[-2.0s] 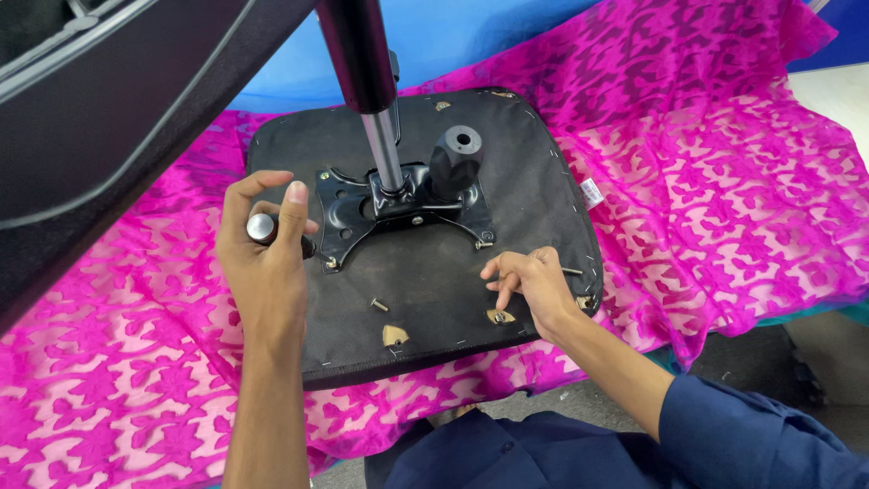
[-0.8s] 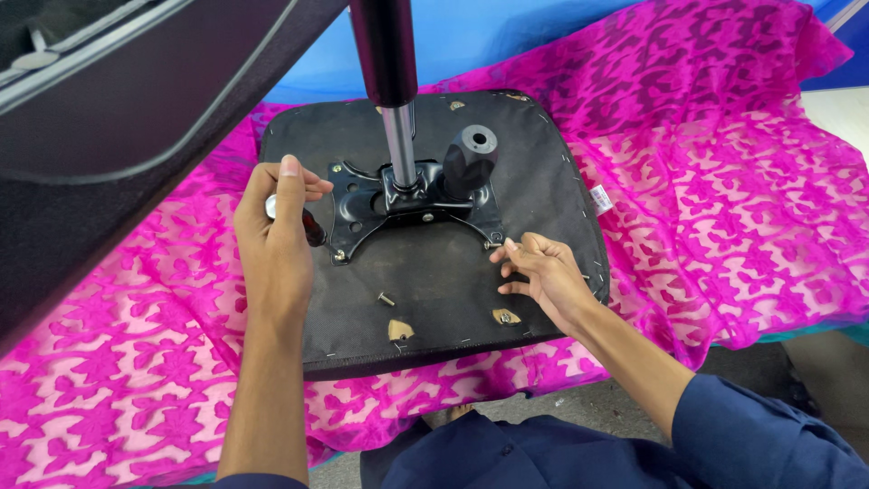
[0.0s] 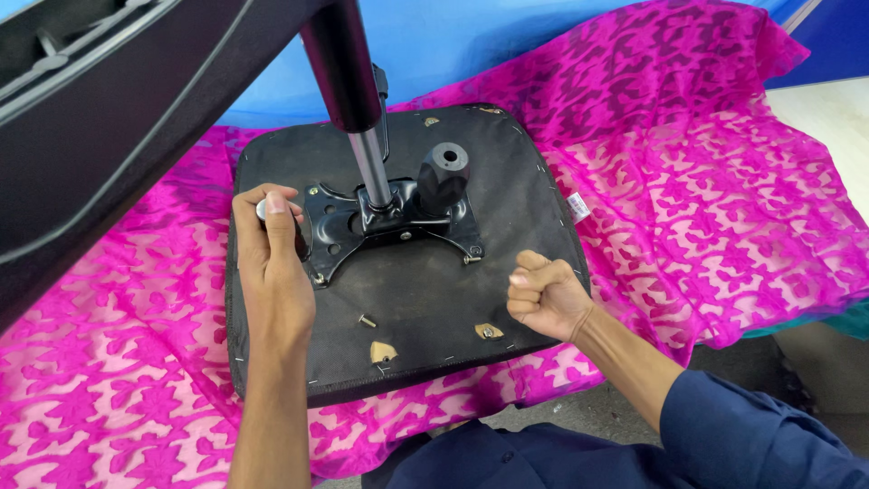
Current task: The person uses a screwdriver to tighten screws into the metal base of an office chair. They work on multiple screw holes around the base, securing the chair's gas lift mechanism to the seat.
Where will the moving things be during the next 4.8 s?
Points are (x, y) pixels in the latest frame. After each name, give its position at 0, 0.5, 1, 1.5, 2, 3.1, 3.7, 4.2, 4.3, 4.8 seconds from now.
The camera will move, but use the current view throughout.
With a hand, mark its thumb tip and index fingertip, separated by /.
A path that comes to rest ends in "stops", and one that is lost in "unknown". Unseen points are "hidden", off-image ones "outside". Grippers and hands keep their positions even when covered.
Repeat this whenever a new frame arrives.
screwdriver with dark red handle and silver cap: (292, 236) (290, 233) (289, 231) (298, 227) (299, 221) (294, 233) (279, 259) (295, 242) (294, 241) (270, 247)
left hand: (271, 197)/(296, 202) (269, 188)/(289, 192) (271, 179)/(278, 166) (286, 186)/(283, 178) (315, 191)/(297, 204) (326, 206)/(288, 223) (292, 204)/(300, 212) (273, 199)/(295, 205) (280, 197)/(289, 211) (277, 206)/(270, 224)
right hand: (516, 275)/(550, 272) (525, 273)/(544, 274) (484, 269)/(519, 286) stops

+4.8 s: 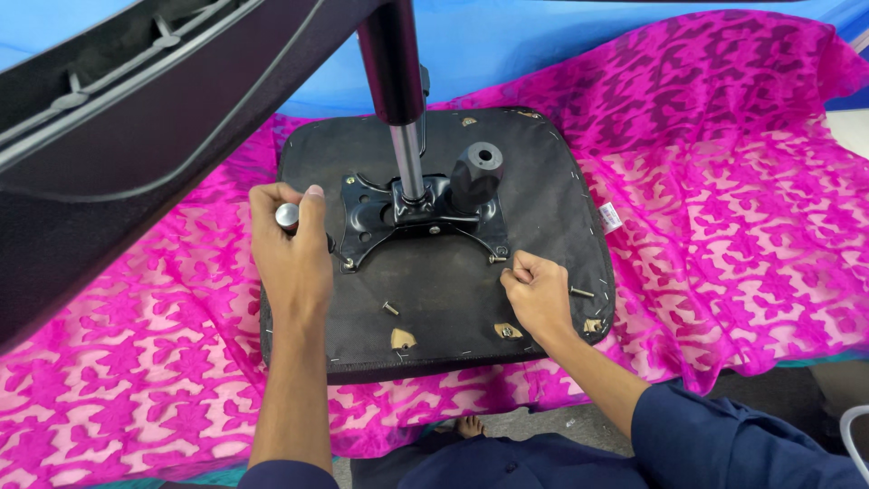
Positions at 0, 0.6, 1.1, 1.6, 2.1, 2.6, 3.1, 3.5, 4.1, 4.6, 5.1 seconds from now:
screwdriver with dark red handle and silver cap: (301, 227) (329, 214) (334, 206) (324, 209) (328, 209) (335, 216) (330, 217) (335, 209) (300, 222) (313, 219) (332, 202)
left hand: (312, 188)/(303, 205) (294, 183)/(327, 183) (313, 165)/(325, 155) (333, 172)/(309, 195) (350, 169)/(335, 189) (331, 144)/(343, 191) (297, 161)/(341, 193) (312, 169)/(335, 173) (301, 172)/(285, 182) (311, 167)/(327, 183) (353, 173)/(330, 183)

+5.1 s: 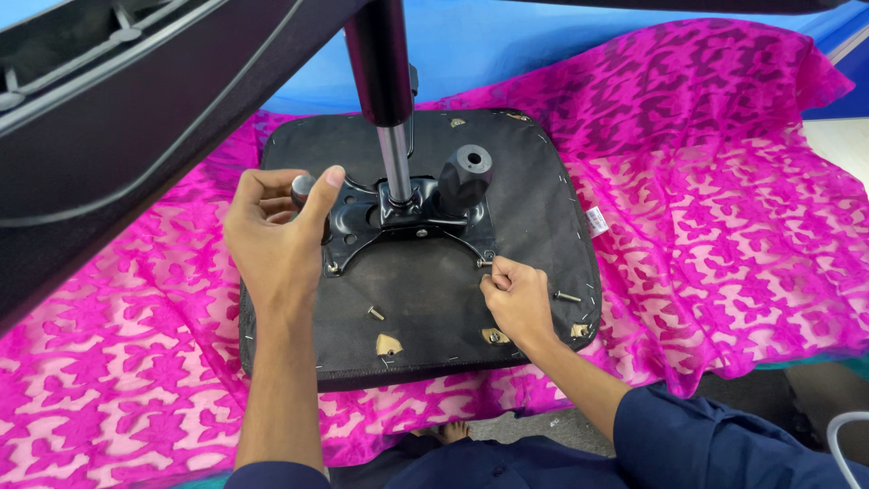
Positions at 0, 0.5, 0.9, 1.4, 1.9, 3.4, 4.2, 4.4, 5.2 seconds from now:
screwdriver with dark red handle and silver cap: (311, 206) (312, 216) (325, 211) (291, 221) (295, 227) (294, 209) (308, 224) (295, 235) (281, 237)
left hand: (332, 176)/(308, 187) (342, 166)/(350, 179) (312, 167)/(337, 171) (304, 167)/(297, 193) (252, 190)/(286, 192) (318, 163)/(304, 186) (294, 183)/(303, 188) (310, 196)/(278, 225) (216, 206)/(267, 195)

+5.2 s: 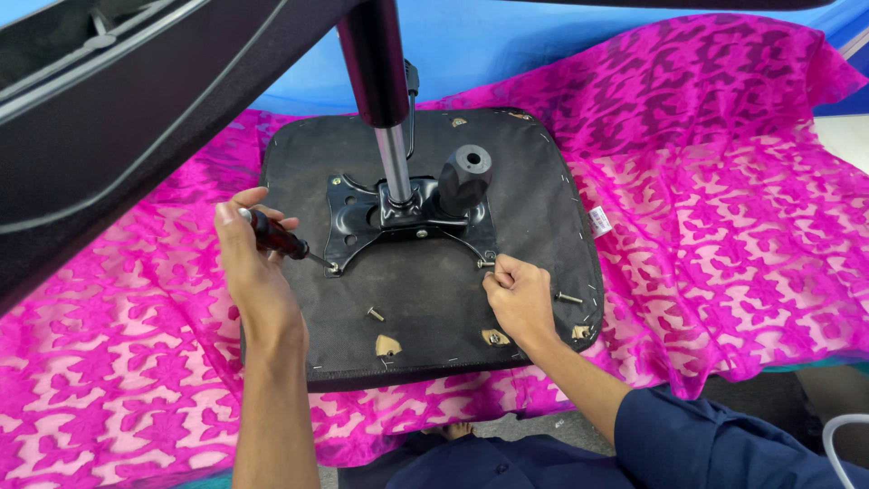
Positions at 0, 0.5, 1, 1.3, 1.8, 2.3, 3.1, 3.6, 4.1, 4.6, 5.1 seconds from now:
screwdriver with dark red handle and silver cap: (281, 239) (281, 244) (281, 247) (290, 228) (300, 226) (289, 244) (318, 219) (320, 215) (308, 211) (306, 199) (288, 223)
left hand: (216, 208)/(268, 198) (261, 199)/(254, 233) (252, 183)/(284, 206) (230, 184)/(279, 180) (302, 180)/(278, 200) (273, 190)/(268, 202) (283, 181)/(320, 178) (299, 172)/(326, 184) (282, 166)/(313, 172) (320, 160)/(305, 161) (272, 159)/(286, 185)

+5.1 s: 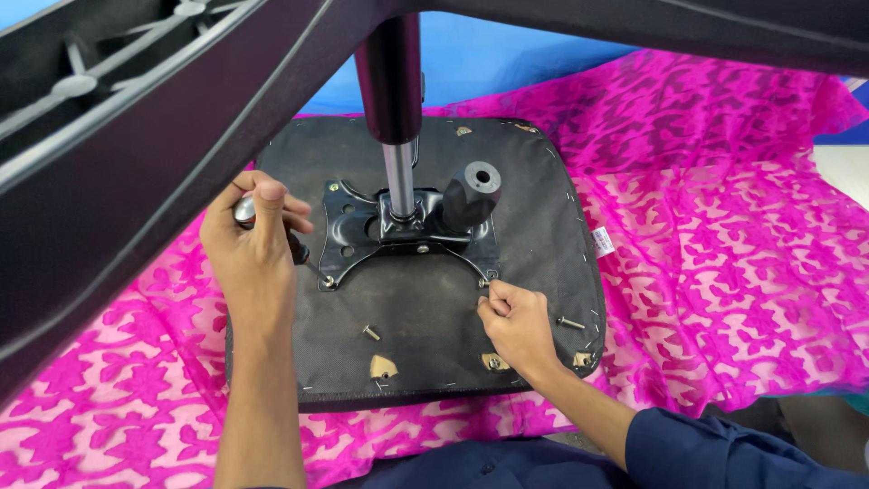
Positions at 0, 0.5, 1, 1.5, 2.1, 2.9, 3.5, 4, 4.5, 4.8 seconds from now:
screwdriver with dark red handle and silver cap: (285, 240) (283, 245) (301, 248) (305, 253) (305, 266) (309, 266) (308, 264) (298, 274) (329, 251) (341, 242)
left hand: (271, 173)/(284, 198) (255, 199)/(270, 195) (330, 193)/(323, 221) (269, 212)/(310, 208) (311, 218)/(274, 247) (327, 217)/(345, 232) (336, 235)/(297, 252) (326, 225)/(329, 232) (356, 215)/(364, 234) (315, 204)/(356, 209)

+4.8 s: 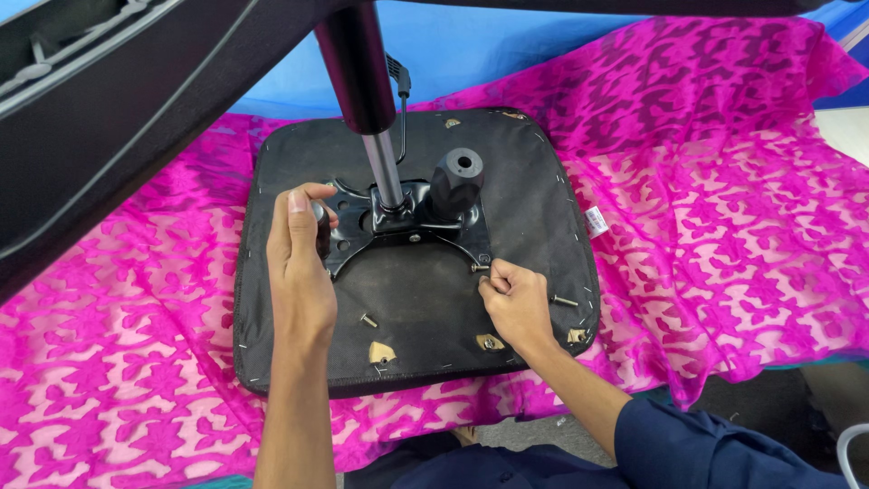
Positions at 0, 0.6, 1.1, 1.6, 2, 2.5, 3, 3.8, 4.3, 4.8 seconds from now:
screwdriver with dark red handle and silver cap: (322, 231) (328, 214) (335, 213) (280, 242) (280, 238) (277, 241) (278, 242) (271, 240) (272, 238) (289, 230)
left hand: (292, 195)/(337, 199) (341, 198)/(345, 196) (356, 194)/(347, 195) (262, 200)/(258, 216) (254, 192)/(274, 190) (270, 194)/(259, 203) (271, 196)/(266, 208) (247, 196)/(260, 199) (251, 184)/(261, 202) (315, 171)/(300, 211)
right hand: (485, 280)/(511, 298) (486, 282)/(509, 298) (484, 283)/(507, 298) (482, 287)/(506, 302) (482, 286)/(506, 302) (484, 283)/(507, 296) (476, 285)/(501, 298) (468, 286)/(498, 299) (476, 285)/(501, 299) (483, 285)/(508, 298)

